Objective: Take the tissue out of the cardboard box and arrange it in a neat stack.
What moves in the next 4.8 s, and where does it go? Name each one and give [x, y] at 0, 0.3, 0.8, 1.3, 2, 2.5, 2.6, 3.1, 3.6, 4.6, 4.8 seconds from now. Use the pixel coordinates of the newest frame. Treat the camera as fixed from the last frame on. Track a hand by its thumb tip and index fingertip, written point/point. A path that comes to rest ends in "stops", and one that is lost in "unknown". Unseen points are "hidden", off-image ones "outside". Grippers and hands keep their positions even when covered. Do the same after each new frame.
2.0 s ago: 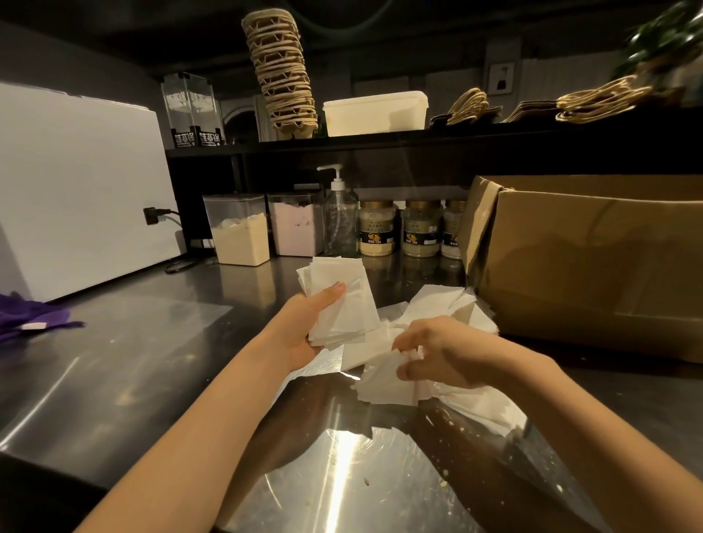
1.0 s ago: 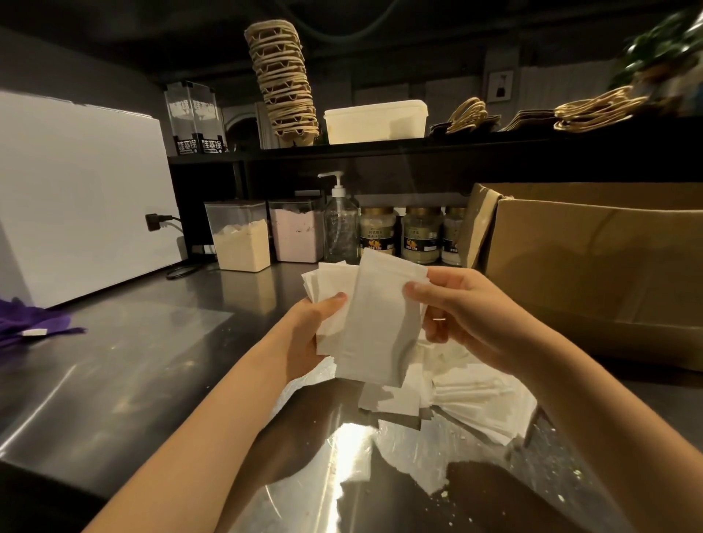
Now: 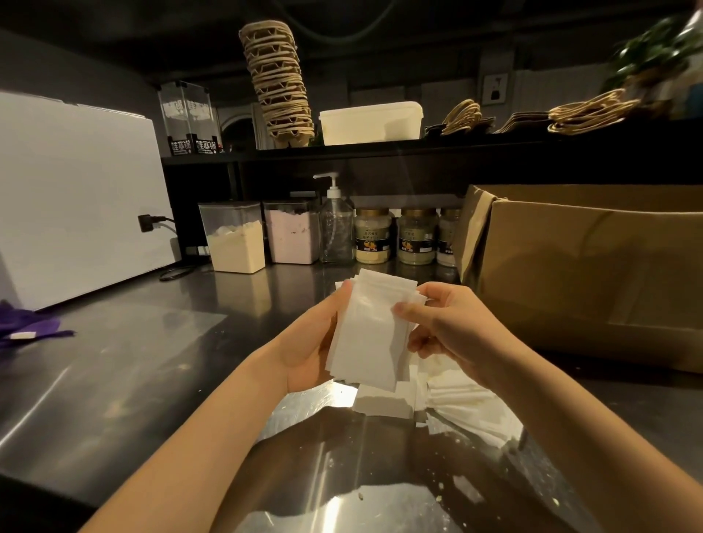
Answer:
stack of white tissues: [369, 330] [368, 332] [369, 330] [366, 327] [335, 305] stops
white folded tissue: [384, 401] [384, 401] [384, 401] [384, 401] [384, 401] [384, 401] [384, 401] [385, 394] [387, 395] [383, 360] [392, 335]
left hand: [351, 287]/[380, 297] [375, 317]/[380, 313] [371, 314]/[380, 308] [375, 322]/[376, 308] [343, 301]/[342, 291] [340, 301]/[335, 291] [340, 301]/[336, 292] [337, 297]/[335, 292] stops
right hand: [388, 306]/[390, 300] [386, 302]/[388, 301] [378, 319]/[379, 319] [379, 312]/[380, 312] [385, 357]/[383, 346] [385, 411]/[376, 374] [388, 403]/[377, 374] [408, 402]/[374, 368] [391, 387]/[381, 373] [384, 357]/[376, 354] [389, 322]/[386, 325]

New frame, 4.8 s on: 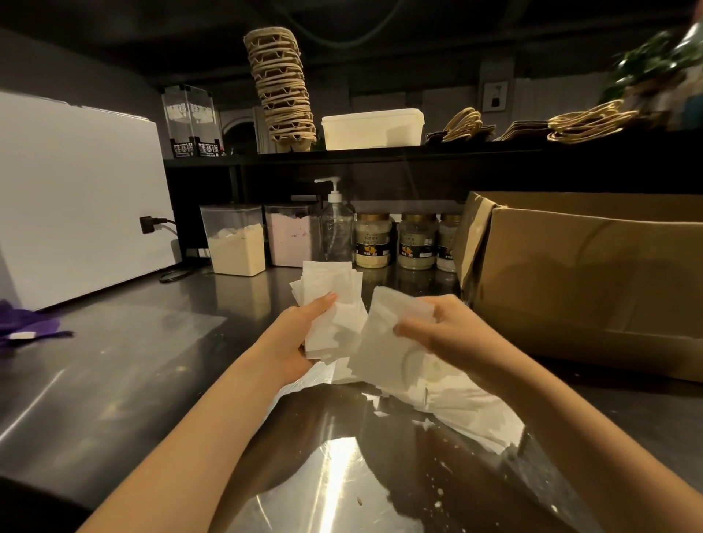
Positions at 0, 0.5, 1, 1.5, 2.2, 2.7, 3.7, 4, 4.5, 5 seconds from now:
stack of white tissues: [332, 310] [367, 336] [359, 323] [354, 309] [322, 375] [321, 377] [319, 383] stops
left hand: [337, 300]/[338, 296] [361, 301]/[381, 313] [363, 309]/[369, 301] [340, 305]/[335, 283] [308, 385]/[296, 318] [328, 400]/[296, 312] [314, 384]/[288, 310] [316, 391]/[294, 314] stops
right hand: [389, 327]/[386, 330] [386, 321]/[386, 317] [361, 323]/[383, 304] [370, 316]/[374, 300] [353, 390]/[341, 319] [336, 397]/[349, 304] [333, 387]/[335, 332] [329, 393]/[332, 345] [339, 389]/[336, 315] [340, 393]/[331, 325]

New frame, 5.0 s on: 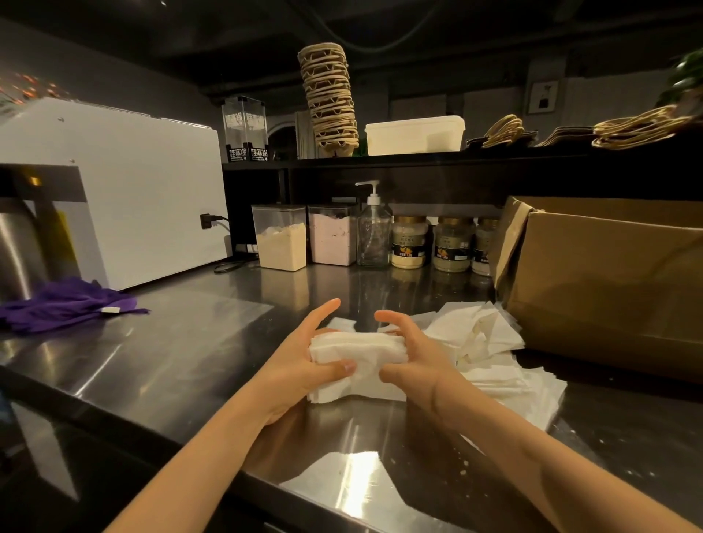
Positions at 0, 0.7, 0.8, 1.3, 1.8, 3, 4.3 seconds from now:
stack of white tissues: [359, 366] [361, 367] [360, 360] [390, 306] [403, 193] [412, 95] [420, 139]
left hand: [358, 369]/[341, 298] [357, 370]/[357, 344] [354, 363]/[352, 343] [380, 298]/[380, 290] [387, 186]/[390, 192] [405, 89]/[407, 95] [423, 132]/[407, 140]
right hand: [376, 374]/[370, 314] [376, 368]/[373, 343] [378, 358]/[373, 338] [420, 308]/[411, 301] [423, 178]/[422, 181] [424, 87]/[422, 90] [424, 125]/[421, 134]

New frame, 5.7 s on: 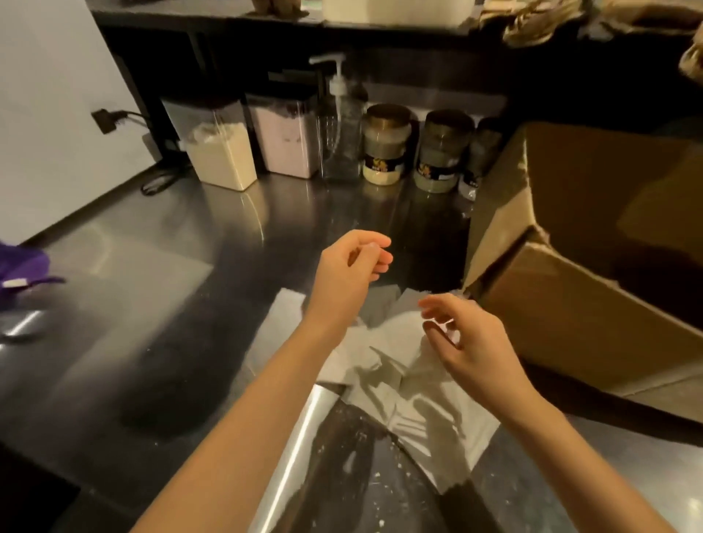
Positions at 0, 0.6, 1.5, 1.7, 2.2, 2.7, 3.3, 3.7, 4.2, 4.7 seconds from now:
bunch of white tissues with a long sheet: hidden hidden [443, 426] [453, 449] [427, 420] [439, 453] [438, 445] [448, 451] [454, 452] [445, 447]
left hand: [371, 246]/[390, 243] [394, 312]/[417, 318] [426, 345]/[441, 345] [477, 424]/[470, 370] [448, 384]/[457, 367] [459, 391]/[479, 410] [460, 390]/[477, 401] [451, 375]/[478, 389] [481, 438]/[486, 402] [467, 403]/[472, 393]
right hand: [422, 327]/[412, 302] [436, 390]/[415, 374] [465, 397]/[453, 382] [488, 390]/[470, 385] [483, 392]/[460, 380] [452, 404]/[451, 396] [483, 395]/[464, 394] [462, 402]/[467, 387] [471, 393]/[483, 367] [494, 386]/[467, 379]

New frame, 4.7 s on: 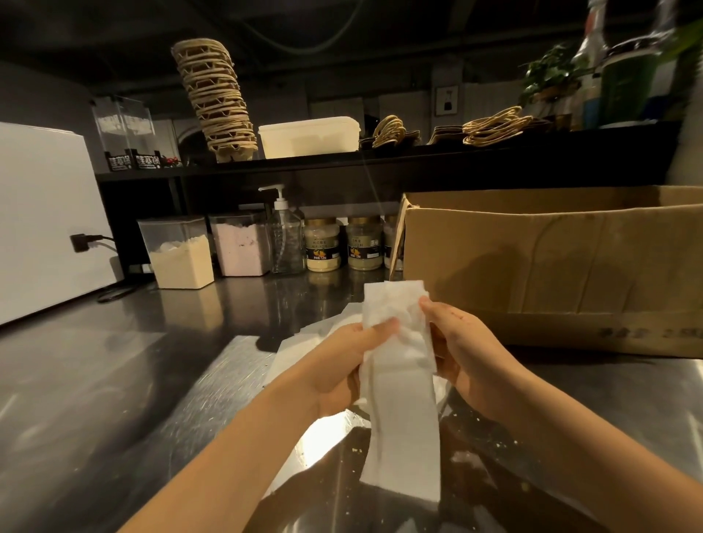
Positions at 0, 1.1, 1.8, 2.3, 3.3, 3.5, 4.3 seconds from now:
bunch of white tissues with a long sheet: [400, 382] [360, 343] [394, 351] [396, 356] [351, 319] [342, 316] [348, 319]
left hand: [400, 319]/[407, 324] [353, 307]/[355, 303] [392, 317]/[409, 321] [388, 312]/[411, 321] [352, 310]/[357, 302] [338, 302]/[343, 302] [336, 301]/[345, 305]
right hand: [414, 296]/[398, 309] [375, 352]/[373, 347] [397, 324]/[400, 332] [407, 322]/[402, 344] [411, 344]/[401, 336] [416, 369]/[394, 354] [399, 371]/[387, 363]

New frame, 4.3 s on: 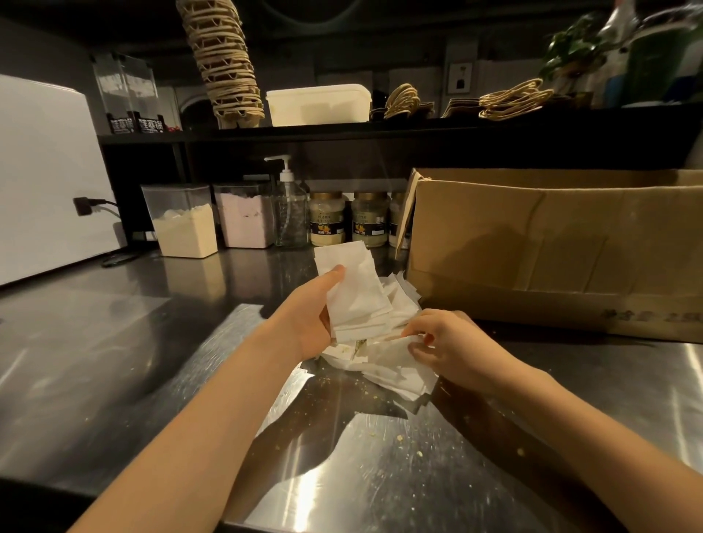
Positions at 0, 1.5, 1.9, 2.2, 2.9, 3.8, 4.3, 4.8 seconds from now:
bunch of white tissues with a long sheet: [354, 290] [391, 322] [395, 322] [383, 315] [353, 293] [354, 294] [328, 281] [374, 312]
white folded tissue: [395, 351] [398, 322] [402, 318] hidden hidden hidden hidden hidden
white square tissue: hidden hidden hidden hidden [400, 371] [401, 366] [411, 309] [426, 317]
left hand: [343, 271]/[351, 276] [405, 305]/[414, 297] [409, 319]/[414, 305] [395, 299]/[399, 296] [348, 271]/[353, 278] [348, 271]/[351, 279] [323, 258]/[327, 264] [378, 268]/[407, 289]
right hand: [403, 341]/[391, 334] [411, 301]/[412, 290] [416, 289]/[416, 284] [413, 291]/[416, 278] [404, 392]/[384, 351] [395, 360]/[385, 339] [415, 293]/[408, 298] [414, 293]/[412, 292]

